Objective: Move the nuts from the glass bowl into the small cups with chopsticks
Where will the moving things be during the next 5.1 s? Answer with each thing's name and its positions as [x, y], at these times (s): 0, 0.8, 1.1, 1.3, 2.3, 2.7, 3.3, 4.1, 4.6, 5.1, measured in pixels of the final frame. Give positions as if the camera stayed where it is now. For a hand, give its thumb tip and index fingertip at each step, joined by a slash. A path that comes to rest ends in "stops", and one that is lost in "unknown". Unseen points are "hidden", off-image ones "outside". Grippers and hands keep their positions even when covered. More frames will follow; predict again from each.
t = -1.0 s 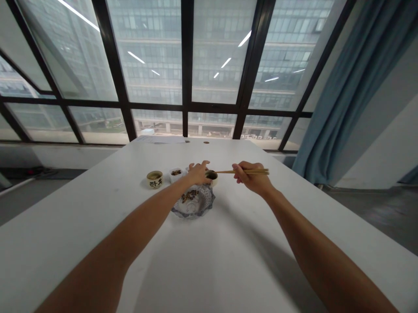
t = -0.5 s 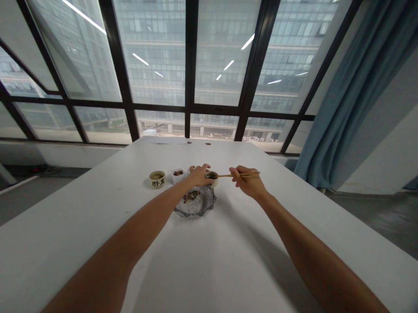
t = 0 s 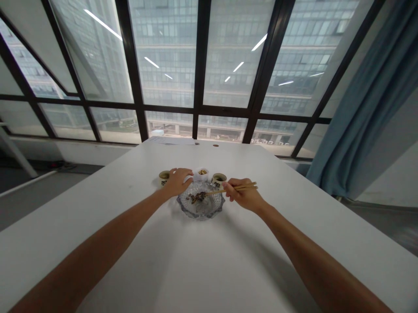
pair of wooden chopsticks: [232, 189] [234, 188] [251, 176] [246, 177] [223, 194] [229, 190] [232, 190] [244, 198] stops
left hand: [191, 179]/[193, 176] [182, 182]/[185, 182] [182, 183]/[185, 182] [182, 183]/[185, 182] [183, 183]/[185, 183] [183, 183]/[185, 183] [183, 183]/[185, 183] [181, 184]/[184, 183] [181, 184]/[184, 182] [177, 182]/[174, 170]
right hand: [221, 183]/[227, 195] [223, 183]/[228, 193] [240, 169]/[242, 179] [237, 169]/[242, 181] [212, 192]/[216, 199] [220, 180]/[223, 192] [230, 178]/[229, 188] [245, 186]/[243, 196] [247, 188]/[242, 196] [244, 189]/[239, 198]

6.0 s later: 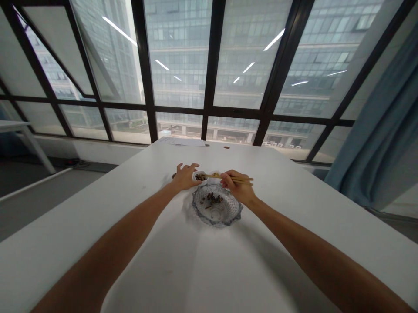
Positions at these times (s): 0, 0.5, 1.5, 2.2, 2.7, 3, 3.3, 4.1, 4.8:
pair of wooden chopsticks: [227, 178] [244, 199] [241, 203] [251, 187] [256, 190] [257, 189] [265, 188] [279, 179] [272, 180]
left hand: [201, 182]/[199, 167] [197, 181]/[197, 177] [191, 185]/[194, 184] [190, 185]/[193, 183] [190, 185]/[192, 181] [187, 181]/[178, 169] [185, 183]/[176, 170] [225, 183]/[221, 167] [236, 190]/[236, 173]
right hand: [221, 172]/[222, 179] [234, 196]/[239, 206] [235, 201]/[234, 207] [254, 176]/[248, 186] [251, 180]/[248, 189] [253, 180]/[248, 189] [255, 176]/[251, 186] [275, 168]/[268, 178] [264, 172]/[265, 185]

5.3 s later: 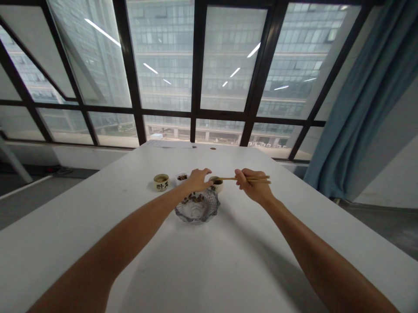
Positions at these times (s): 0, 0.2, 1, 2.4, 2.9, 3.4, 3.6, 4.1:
pair of wooden chopsticks: [243, 179] [235, 183] [230, 186] [232, 194] [224, 180] [217, 174] [227, 185] [223, 192]
left hand: [211, 183]/[210, 174] [197, 181]/[198, 179] [182, 190]/[185, 188] [177, 185]/[181, 179] stops
right hand: [233, 169]/[237, 183] [228, 173]/[229, 187] [228, 176]/[227, 186] [231, 183]/[228, 192] [224, 169]/[221, 179] [213, 163]/[213, 175] [213, 177]/[221, 191] [211, 186]/[220, 198]

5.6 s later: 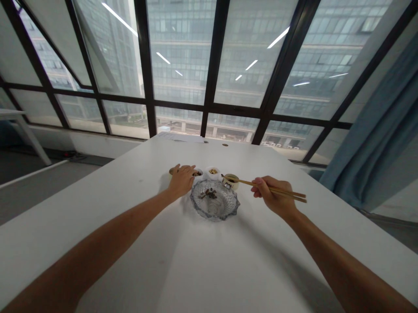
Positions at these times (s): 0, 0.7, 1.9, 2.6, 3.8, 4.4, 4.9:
pair of wooden chopsticks: [265, 187] [273, 181] [247, 193] [241, 200] [251, 195] [252, 195] [272, 189]
left hand: [192, 177]/[197, 173] [233, 184]/[229, 169] [204, 183]/[207, 171] [199, 185]/[201, 185] [198, 187]/[200, 189] [198, 187]/[199, 188] [233, 184]/[229, 169]
right hand: [254, 178]/[252, 188] [265, 171]/[263, 184] [239, 187]/[241, 199] [234, 194]/[235, 205] [253, 185]/[248, 194] [256, 185]/[249, 193] [275, 177]/[267, 186]

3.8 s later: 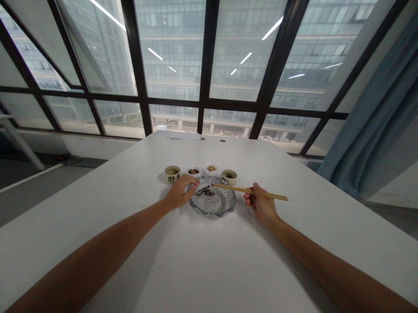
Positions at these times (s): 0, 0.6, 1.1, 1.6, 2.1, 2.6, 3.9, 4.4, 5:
pair of wooden chopsticks: [251, 191] [252, 191] [272, 183] [264, 186] [271, 183] [246, 192] [265, 182] [219, 175] [242, 190]
left hand: [196, 185]/[198, 188] [196, 186]/[198, 187] [232, 180]/[228, 165] [232, 181]/[230, 166] [218, 173]/[221, 166] [197, 183]/[200, 185] [189, 179]/[190, 173] stops
right hand: [253, 181]/[248, 190] [255, 180]/[249, 189] [275, 171]/[267, 181] [263, 177]/[257, 186] [271, 170]/[257, 181] [240, 182]/[238, 195] [268, 169]/[258, 180] [212, 169]/[213, 178] [231, 183]/[237, 195]

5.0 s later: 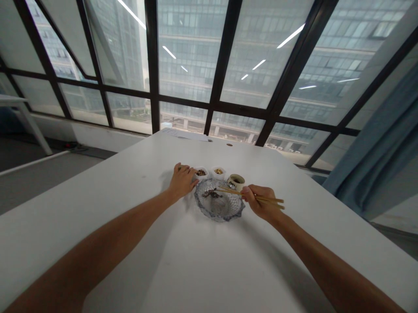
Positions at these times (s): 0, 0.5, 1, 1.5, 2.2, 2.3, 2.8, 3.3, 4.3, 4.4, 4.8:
pair of wooden chopsticks: [251, 197] [243, 197] [246, 195] [239, 194] [264, 192] [275, 193] [281, 189] [271, 190] [255, 199] [253, 202] [251, 210]
left hand: [197, 180]/[198, 174] [197, 181]/[198, 173] [195, 181]/[198, 173] [197, 178]/[204, 178] [202, 184]/[203, 185] [207, 180]/[207, 177] [239, 185]/[237, 169] [238, 187]/[238, 171] [206, 183]/[208, 184] [205, 183]/[208, 185] [205, 186]/[208, 189]
right hand: [241, 188]/[245, 201] [234, 193]/[240, 202] [240, 187]/[242, 201] [232, 189]/[241, 202] [269, 180]/[259, 190] [269, 181]/[261, 190] [275, 180]/[271, 192] [262, 186]/[263, 195] [248, 190]/[249, 205] [246, 194]/[249, 209] [242, 203]/[247, 213]

